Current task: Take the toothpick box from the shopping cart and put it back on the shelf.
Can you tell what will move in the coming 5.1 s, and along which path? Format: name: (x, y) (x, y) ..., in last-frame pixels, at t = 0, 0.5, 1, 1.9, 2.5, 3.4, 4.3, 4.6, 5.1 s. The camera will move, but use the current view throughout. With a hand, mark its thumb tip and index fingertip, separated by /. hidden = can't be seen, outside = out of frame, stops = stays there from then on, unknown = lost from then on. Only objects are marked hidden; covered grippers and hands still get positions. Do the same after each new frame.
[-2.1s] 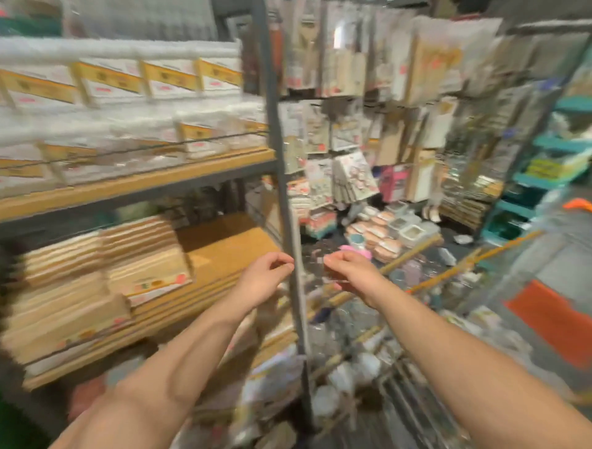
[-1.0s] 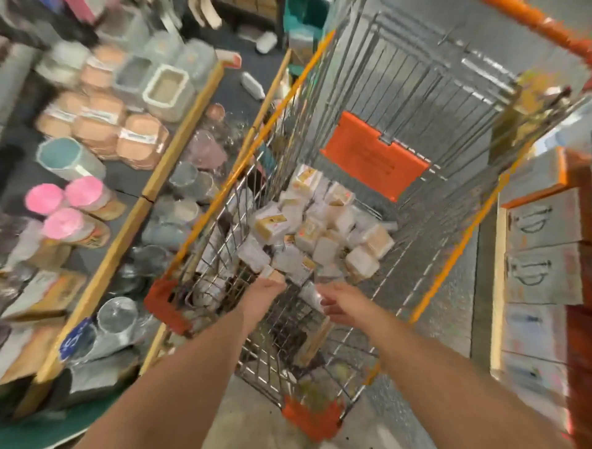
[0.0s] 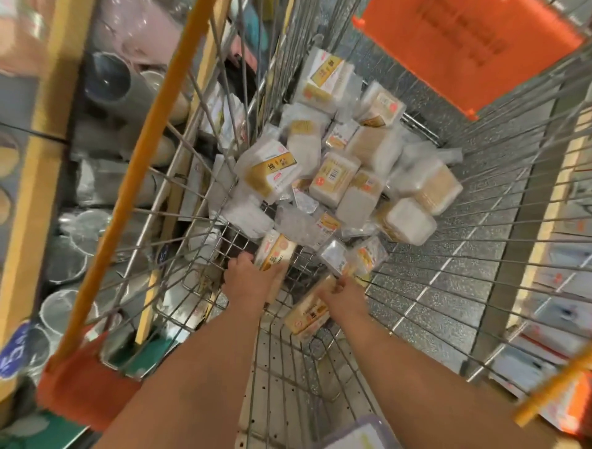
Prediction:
flat toothpick box: (310, 310) (309, 316) (363, 369) hidden hidden hidden hidden hidden hidden
flat toothpick box: (274, 258) (277, 273) (264, 277) hidden hidden hidden hidden hidden hidden
left hand: (286, 261)/(252, 260) (283, 274)/(270, 272) (273, 265)/(259, 270) unknown
right hand: (319, 289)/(329, 283) (310, 296)/(323, 296) (336, 288)/(369, 294) unknown

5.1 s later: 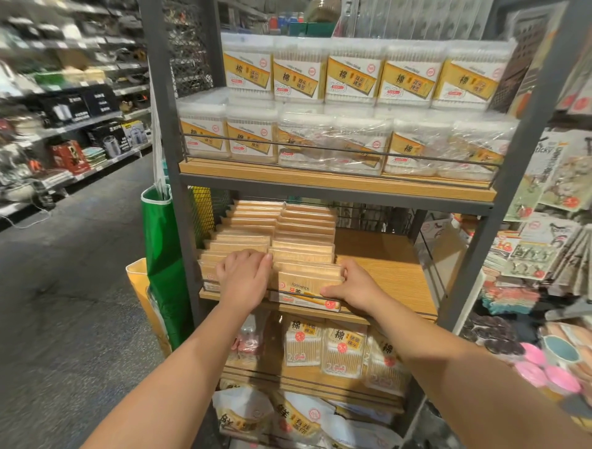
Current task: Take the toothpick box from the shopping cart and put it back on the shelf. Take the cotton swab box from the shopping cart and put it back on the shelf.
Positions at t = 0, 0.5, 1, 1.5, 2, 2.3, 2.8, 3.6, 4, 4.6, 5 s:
clear cotton swab box with yellow label: hidden hidden hidden outside outside outside outside outside outside outside (472, 255)
left hand: (262, 252)/(268, 259) (277, 263)/(277, 253) (488, 406)/(478, 413) outside outside outside outside outside outside outside (474, 227)/(450, 222)
right hand: (320, 294)/(332, 272) (319, 287)/(335, 263) (538, 412)/(541, 427) outside outside outside outside outside outside outside outside

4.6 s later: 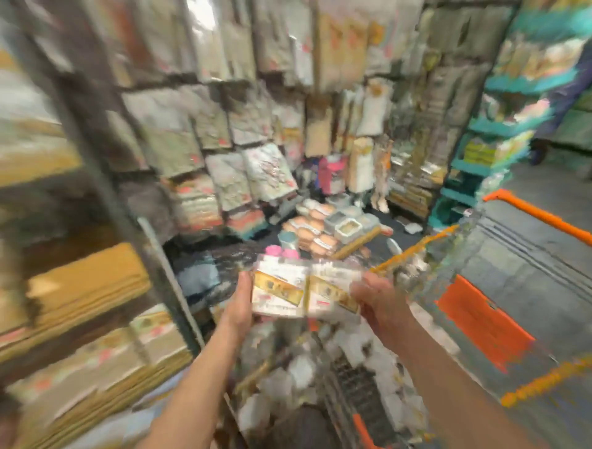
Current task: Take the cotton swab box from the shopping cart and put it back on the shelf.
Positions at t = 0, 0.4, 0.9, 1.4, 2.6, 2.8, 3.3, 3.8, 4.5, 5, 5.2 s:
clear cotton swab box with yellow label: (280, 288) (34, 221) outside outside outside outside stops
clear cotton swab box with yellow label: (334, 292) (100, 203) outside outside outside stops
clear cotton swab box with yellow label: (419, 376) (419, 376) (419, 376) (419, 376) (419, 376) (419, 376) (419, 376) (419, 376) (422, 380) (412, 376) (404, 364)
left hand: (245, 267)/(277, 280) outside outside outside outside outside (340, 247)/(345, 240) (418, 315)/(417, 315) (440, 366)/(431, 366) (415, 350)/(413, 358) (410, 335)/(413, 347)
right hand: (344, 287)/(345, 289) (30, 188)/(33, 171) outside outside outside outside (382, 247)/(382, 252) (465, 340)/(466, 349) (437, 386)/(432, 387) (439, 379)/(429, 381) (431, 351)/(419, 355)

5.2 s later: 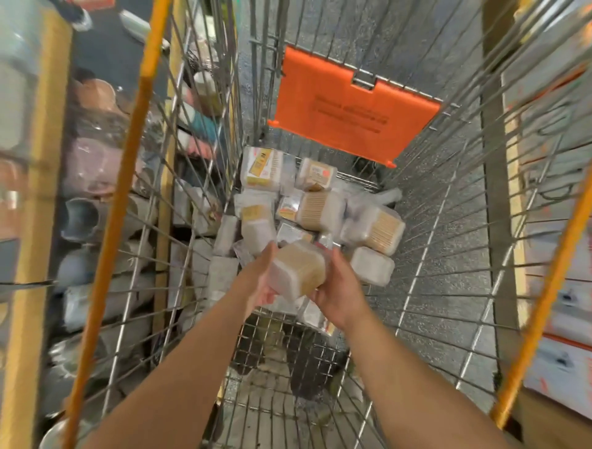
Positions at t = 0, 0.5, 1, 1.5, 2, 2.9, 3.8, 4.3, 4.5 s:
clear cotton swab box with yellow label: (297, 270) (289, 282) (292, 262) (270, 264) (264, 270) (282, 357) hidden hidden hidden
clear cotton swab box with yellow label: (321, 211) (321, 211) (321, 211) (319, 207) (313, 207) (379, 254) hidden hidden hidden
left hand: (281, 244)/(296, 255) (298, 271)/(296, 265) (292, 252)/(285, 244) (260, 262)/(261, 252) (257, 265)/(257, 256) (285, 395)/(217, 293) unknown
right hand: (323, 246)/(307, 246) (346, 241)/(314, 259) (339, 229)/(304, 234) (314, 197)/(336, 219) (311, 189)/(336, 203) (424, 223)/(393, 233) unknown

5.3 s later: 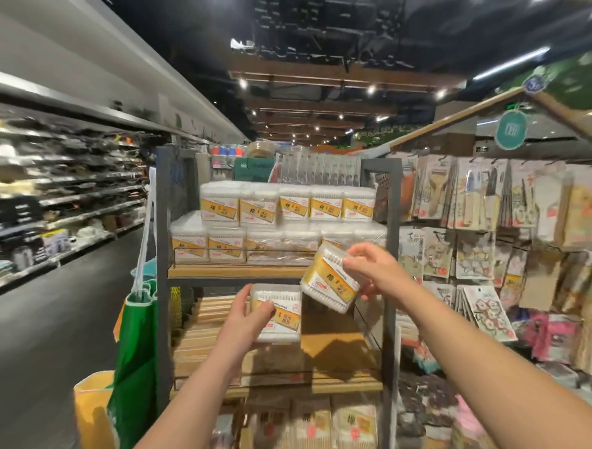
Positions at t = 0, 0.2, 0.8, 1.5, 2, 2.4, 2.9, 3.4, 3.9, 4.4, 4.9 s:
clear cotton swab box with yellow label: (276, 313) (277, 278) (271, 252) (328, 219) (342, 205) (332, 207) (332, 208) hidden hidden hidden hidden
clear cotton swab box with yellow label: (332, 277) (338, 233) (302, 205) (294, 205) (294, 205) (294, 205) (294, 205) hidden hidden hidden hidden
left hand: (274, 299)/(254, 281) (268, 273)/(268, 271) (268, 231)/(241, 232) (318, 212)/(319, 214) (306, 208)/(298, 200) (311, 215)/(306, 205) (467, 321)/(470, 317) outside outside outside outside
right hand: (341, 260)/(345, 255) (342, 217)/(350, 211) (302, 197)/(314, 182) (327, 214)/(327, 211) (345, 203)/(351, 200) (340, 206)/(344, 199) (516, 326)/(516, 329) outside outside outside outside

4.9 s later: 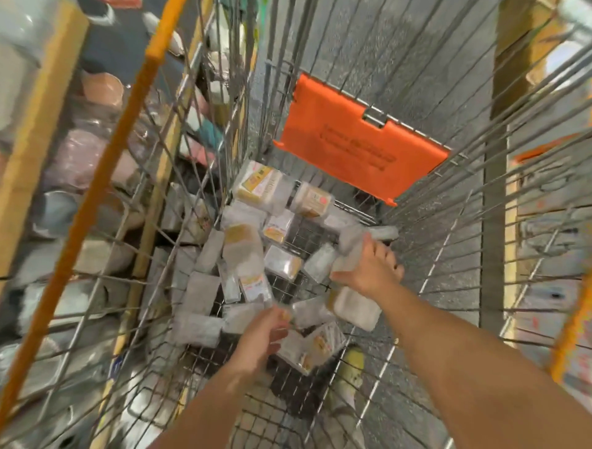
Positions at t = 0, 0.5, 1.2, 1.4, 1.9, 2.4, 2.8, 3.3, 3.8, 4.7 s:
clear cotton swab box with yellow label: (356, 262) (307, 252) (257, 272) (255, 277) (253, 273) (231, 277) (227, 284) (236, 266) (237, 281) hidden
clear cotton swab box with yellow label: (313, 201) (313, 201) (313, 201) (307, 200) (313, 219) (269, 246) (244, 269) (242, 251) (250, 271) hidden
left hand: (283, 304)/(291, 314) (273, 267)/(277, 261) (249, 264)/(246, 252) (248, 270)/(249, 261) (242, 270)/(242, 258) (220, 265)/(207, 252) (215, 261)/(229, 255) (208, 254)/(235, 247) (212, 269)/(223, 243) unknown
right hand: (328, 274)/(370, 231) (323, 220)/(299, 235) (308, 202)/(329, 195) (299, 222)/(321, 202) (324, 219)/(317, 219) (286, 242)/(272, 240) (244, 278)/(243, 245) (265, 219)/(261, 214) (247, 273)/(252, 241) unknown

